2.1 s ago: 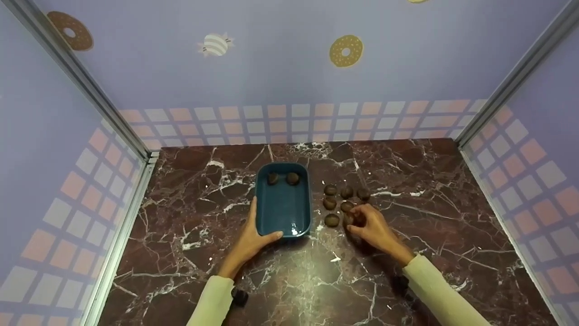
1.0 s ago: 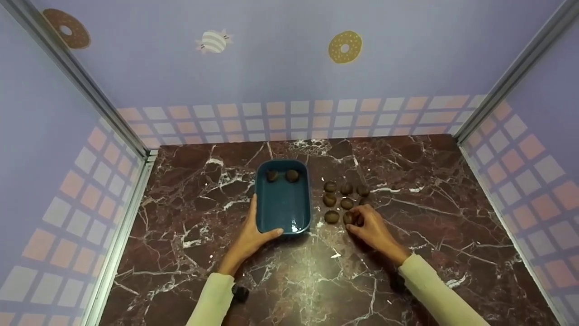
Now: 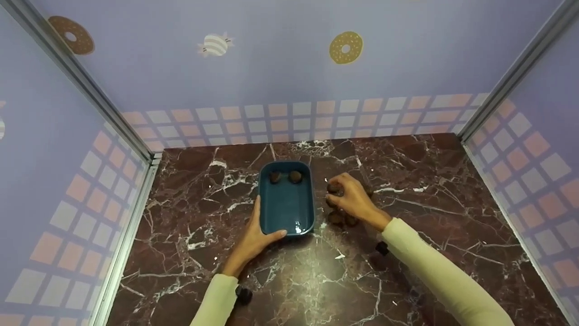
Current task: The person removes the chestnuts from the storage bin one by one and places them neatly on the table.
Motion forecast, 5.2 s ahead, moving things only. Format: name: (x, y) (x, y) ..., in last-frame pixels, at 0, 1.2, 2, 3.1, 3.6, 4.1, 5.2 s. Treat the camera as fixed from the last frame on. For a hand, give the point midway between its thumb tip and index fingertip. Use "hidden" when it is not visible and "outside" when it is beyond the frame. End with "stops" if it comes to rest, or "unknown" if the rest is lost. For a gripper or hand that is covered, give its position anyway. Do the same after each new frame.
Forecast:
brown chestnut: (296, 177) (295, 177) (286, 185) (277, 200) (285, 202) (298, 206) (346, 207)
right hand: (324, 187) (289, 174) (283, 187) (274, 199) (280, 200) (293, 205) (342, 207)

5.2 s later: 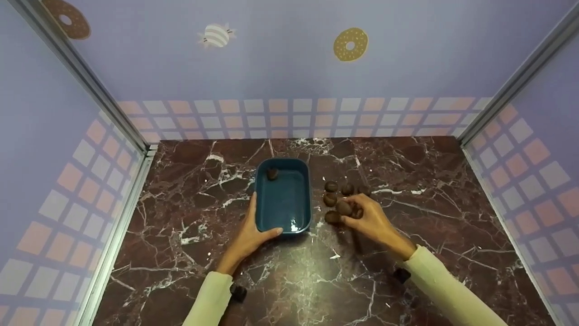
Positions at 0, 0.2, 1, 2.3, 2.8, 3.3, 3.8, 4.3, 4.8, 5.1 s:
brown chestnut: (344, 207) (350, 208) (367, 216) stops
right hand: (339, 207) (347, 207) (363, 214) (366, 216) (366, 215) (368, 206) (351, 195) (325, 185) (305, 185) (293, 183)

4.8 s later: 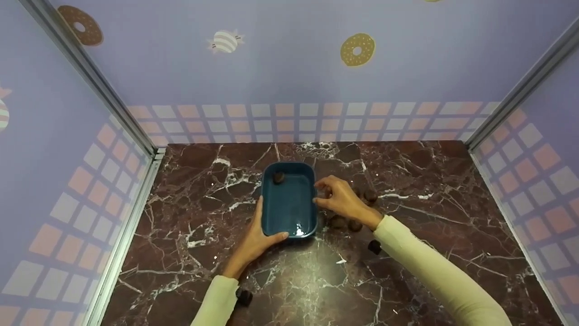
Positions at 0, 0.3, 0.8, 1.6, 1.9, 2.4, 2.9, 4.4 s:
brown chestnut: (279, 177) (279, 177) (279, 177) (277, 178) (274, 181) (272, 189) (272, 199) (342, 187)
right hand: (311, 189) (299, 187) (286, 179) (276, 177) (272, 180) (268, 186) (269, 197) (337, 184)

